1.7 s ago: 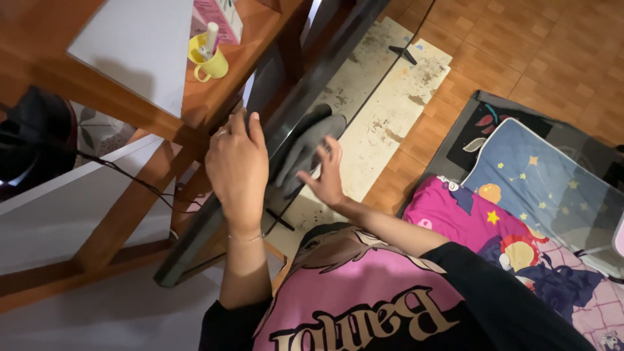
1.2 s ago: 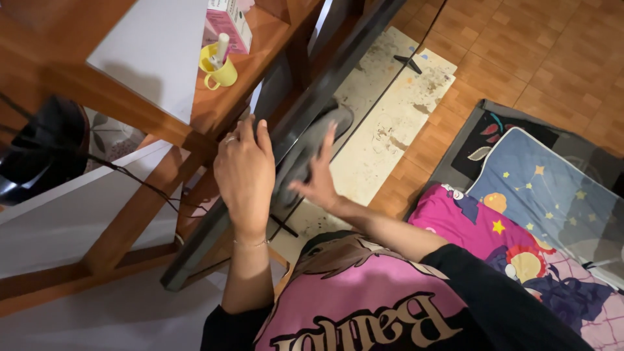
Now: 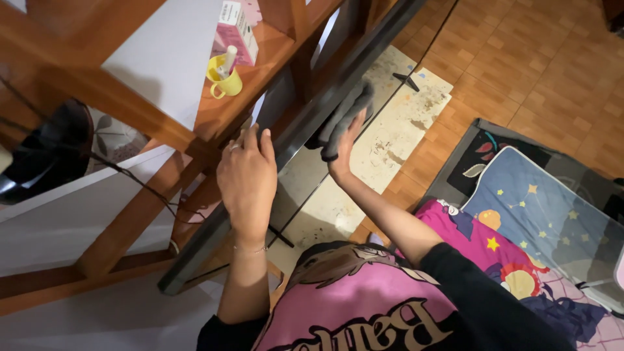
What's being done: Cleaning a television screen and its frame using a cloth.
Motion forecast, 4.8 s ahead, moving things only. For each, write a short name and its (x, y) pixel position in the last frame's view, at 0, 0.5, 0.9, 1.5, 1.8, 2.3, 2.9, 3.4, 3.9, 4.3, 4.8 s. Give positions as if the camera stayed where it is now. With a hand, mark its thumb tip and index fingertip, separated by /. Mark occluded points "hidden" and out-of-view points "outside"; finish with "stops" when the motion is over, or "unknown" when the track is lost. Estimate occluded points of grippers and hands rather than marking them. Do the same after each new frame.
gray cleaning cloth: (346, 117) (311, 128) (344, 93) (372, 64) (349, 94) (338, 96) (399, 29) outside (410, 41) (415, 49) (417, 41)
left hand: (266, 131)/(253, 130) (267, 131)/(258, 134) (268, 131)/(256, 132) (258, 143)/(242, 133) (308, 89)/(306, 67) (282, 87)/(261, 76) (267, 112)/(243, 99) (237, 147)/(220, 137) (368, 32)/(356, 16) (369, 25)/(356, 15) (365, 26)/(352, 17)
right hand: (338, 130)/(358, 104) (324, 123)/(319, 104) (370, 72)/(358, 70) (402, 28)/(395, 29) (369, 76)/(347, 61) (335, 102)/(327, 68) (404, 21)/outside outside (398, 52)/(427, 11) (412, 46)/(440, 26) (409, 56)/(423, 25)

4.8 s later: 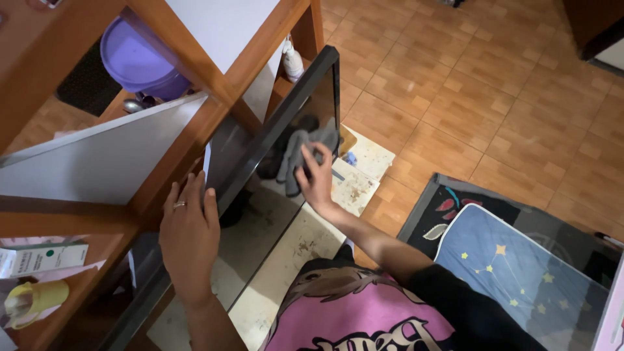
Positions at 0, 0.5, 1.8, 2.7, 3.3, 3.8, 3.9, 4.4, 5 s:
gray cleaning cloth: (304, 154) (310, 135) (309, 186) (299, 188) (256, 268) (216, 294) (232, 289) (202, 294) (258, 228)
left hand: (210, 190)/(201, 176) (209, 193)/(201, 179) (213, 168)/(197, 156) (82, 329)/(66, 323) (100, 334)/(108, 315) (105, 326)/(109, 325) (110, 324)/(112, 325) (104, 328)/(111, 330) (109, 324)/(114, 326)
right hand: (302, 165)/(304, 142) (316, 140)/(315, 111) (315, 181)/(327, 161) (305, 180)/(315, 168) (260, 252)/(273, 244) (212, 295)/(229, 274) (234, 285)/(249, 270) (198, 299)/(212, 278) (260, 222)/(274, 211)

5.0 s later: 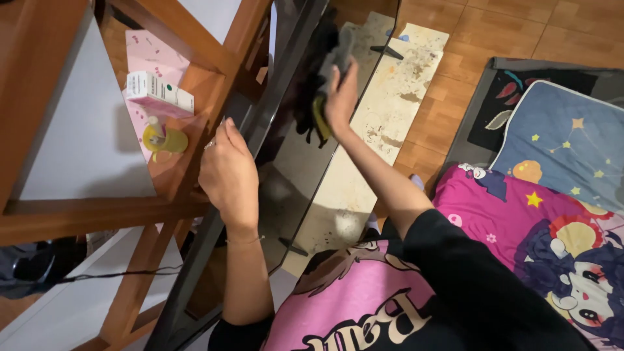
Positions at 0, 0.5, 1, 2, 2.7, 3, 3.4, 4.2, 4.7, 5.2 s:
gray cleaning cloth: (334, 76) (322, 139) (299, 175) (340, 113) (333, 110) (359, 59) (324, 100) (337, 68) (378, 5) (335, 103)
left hand: (228, 123)/(229, 138) (228, 124)/(229, 137) (229, 122)/(229, 134) (295, 32)/(280, 15) (283, 5)/outside (283, 3)/outside (281, 4)/outside (285, 5)/(271, 0) outside outside
right hand: (337, 65)/(349, 55) (324, 128)/(332, 123) (299, 184)/(304, 162) (342, 119)/(342, 100) (332, 128)/(328, 110) (359, 64)/(369, 40) (324, 119)/(318, 99) (337, 84)/(341, 60) (382, 3)/outside (334, 103)/(342, 82)

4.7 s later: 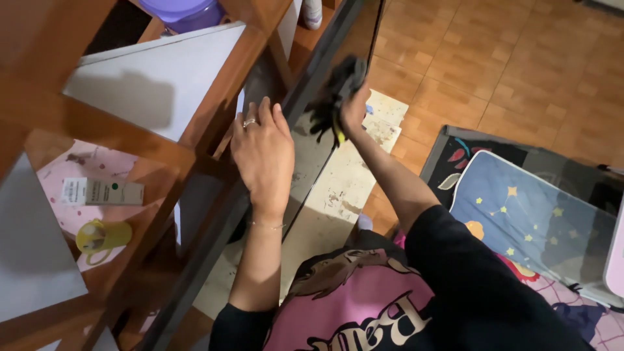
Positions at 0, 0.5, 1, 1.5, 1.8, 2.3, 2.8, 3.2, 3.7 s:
gray cleaning cloth: (346, 93) (306, 172) (331, 140) (334, 120) (340, 134) (356, 83) (346, 110) (340, 130) (314, 197)
left hand: (276, 107)/(263, 102) (268, 100)/(256, 97) (272, 105)/(263, 97) (275, 108)/(260, 89) (335, 53)/(323, 30) (326, 53)/(311, 36) (331, 66)/(315, 48) (324, 104)/(306, 70) (258, 202)/(236, 181)
right hand: (349, 92)/(363, 73) (304, 172)/(313, 154) (334, 129)/(340, 120) (332, 131)/(338, 112) (343, 128)/(349, 112) (360, 80)/(371, 63) (341, 119)/(350, 95) (342, 134)/(349, 110) (317, 200)/(323, 176)

